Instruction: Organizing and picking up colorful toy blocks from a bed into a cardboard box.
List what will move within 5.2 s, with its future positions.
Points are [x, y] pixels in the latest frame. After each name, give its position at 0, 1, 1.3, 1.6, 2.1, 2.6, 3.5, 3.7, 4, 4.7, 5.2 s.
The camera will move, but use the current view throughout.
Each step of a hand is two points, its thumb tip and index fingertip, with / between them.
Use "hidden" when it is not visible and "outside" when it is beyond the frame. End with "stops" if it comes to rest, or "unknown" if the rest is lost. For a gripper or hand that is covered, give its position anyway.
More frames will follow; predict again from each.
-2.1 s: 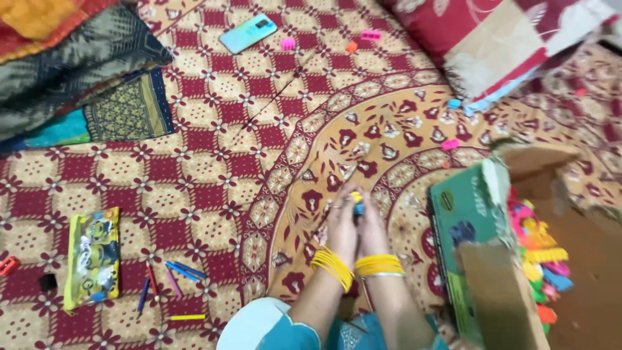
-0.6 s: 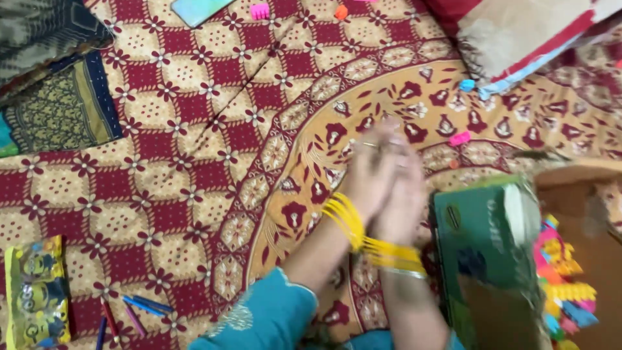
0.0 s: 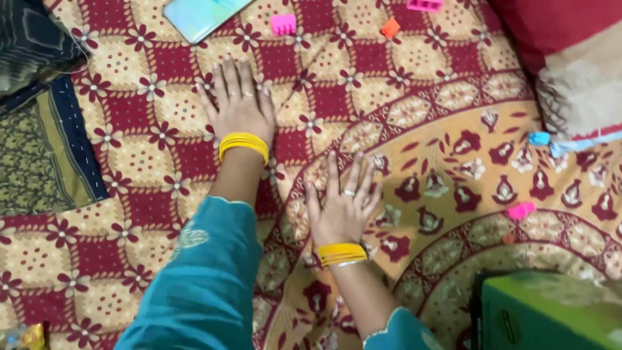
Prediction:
light blue smartphone: [206, 14] [206, 14] [206, 14] [206, 14] outside outside stops
pink toy block: [283, 24] [283, 24] [304, 24] [294, 22] hidden hidden [299, 27] [296, 32] [330, 128] [332, 168] [334, 193]
blue and pink stacked block: hidden hidden outside outside outside outside [286, 62] [286, 60] [295, 66] [318, 136] [314, 179]
left hand: [259, 85]/[238, 60] [284, 125]/[265, 82] [283, 129]/[268, 89] [285, 128]/[270, 91] [281, 46]/[246, 19] outside [300, 84]/[294, 71] [301, 81]/[293, 69] [302, 80]/[293, 71] [310, 143]/[311, 135] [312, 188]/[309, 178]
right hand: [309, 184]/[334, 153] [290, 111]/[328, 67] [306, 44]/[310, 21] [305, 40]/[306, 20] [306, 47]/[307, 30] [307, 52]/[309, 34] [307, 41]/[305, 20] [303, 56]/[298, 38] [338, 147]/[330, 138] [327, 140]/[329, 122] [321, 183]/[322, 163]

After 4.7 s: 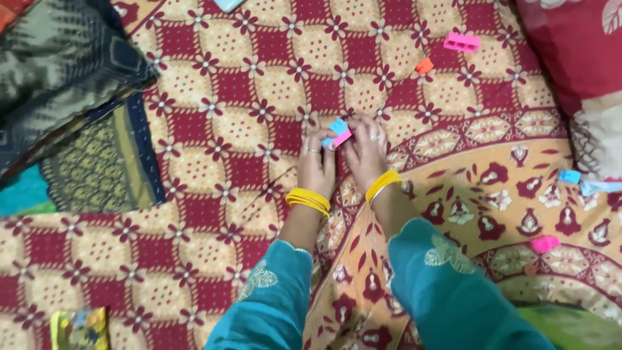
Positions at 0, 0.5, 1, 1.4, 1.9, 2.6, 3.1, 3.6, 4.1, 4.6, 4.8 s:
cardboard box: [559, 331] [559, 331] [559, 331] [559, 331] outside [399, 207] [317, 127] [327, 91] [302, 84] [321, 152] [321, 152]
pink toy block: [349, 166] [346, 183] [412, 266] outside hidden hidden hidden hidden hidden hidden hidden
blue and pink stacked block: [337, 134] [328, 157] [404, 191] outside [314, 115] stops
left hand: [329, 141]/[330, 133] [326, 184]/[324, 174] [402, 240]/[398, 213] outside outside [345, 243]/[337, 208] [272, 115]/[262, 80] [281, 105]/[256, 43] [271, 111]/[230, 37] [503, 222]/[527, 194] [475, 179]/[476, 152]
right hand: [344, 139]/[348, 122] [335, 180]/[337, 161] [410, 251]/[410, 228] outside outside outside [390, 253]/[461, 228] [400, 193]/[468, 158] [383, 183]/[447, 140] [497, 231]/[556, 220] [521, 206]/[584, 189]

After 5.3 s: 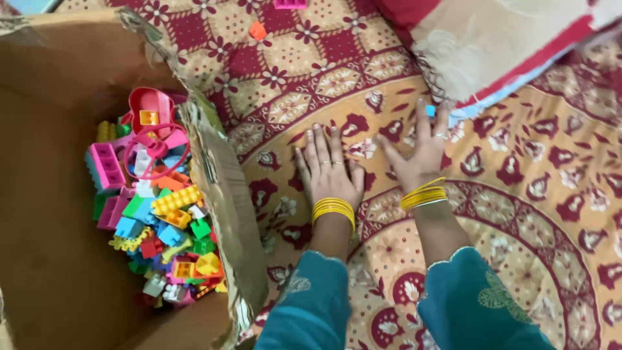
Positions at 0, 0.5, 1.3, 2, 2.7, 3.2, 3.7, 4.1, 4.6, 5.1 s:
small pink toy block: hidden hidden [389, 105] [392, 78] [381, 96] [370, 108] [242, 151] [59, 206] hidden hidden
small blue toy block: [430, 111] [387, 159] [383, 99] [384, 72] [376, 90] [363, 99] [234, 122] [9, 199] hidden hidden
left hand: [349, 162]/[327, 129] [353, 175]/[338, 141] [365, 192]/[346, 158] [367, 186]/[345, 159] [362, 193]/[342, 167] [335, 176]/[315, 138] [205, 120]/[215, 92] [11, 192]/[33, 141] [406, 93]/[373, 70] [546, 148]/[518, 96]
right hand: [377, 140]/[422, 99] [366, 155]/[377, 157] [365, 116]/[371, 109] [361, 94]/[374, 91] [357, 111]/[369, 107] [346, 100]/[354, 99] [307, 46]/[221, 76] [78, 61]/[111, 62] [499, 50]/[463, 46] [563, 97]/outside

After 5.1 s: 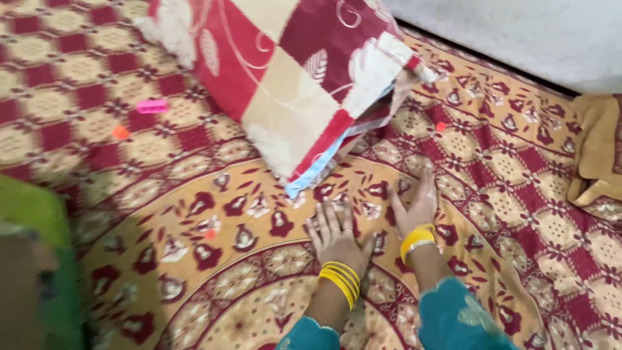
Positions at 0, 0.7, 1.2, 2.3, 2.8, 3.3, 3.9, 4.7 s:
red-orange fidget spinner: hidden hidden hidden [379, 160] [244, 246] [245, 264] [222, 254] [198, 211]
small red spinner cap: [440, 126] hidden hidden [421, 128] hidden hidden [259, 233] [216, 208]
left hand: [374, 232]/[342, 197] [396, 159]/[391, 133] [401, 129]/[409, 99] [380, 172]/[385, 156] [247, 264]/[245, 238] [249, 283]/[242, 256] [217, 271]/[211, 247] [197, 221]/[188, 205]
right hand: [386, 190]/[423, 168] [395, 146]/[439, 126] [427, 136]/[426, 122] [415, 126]/[419, 118] unknown

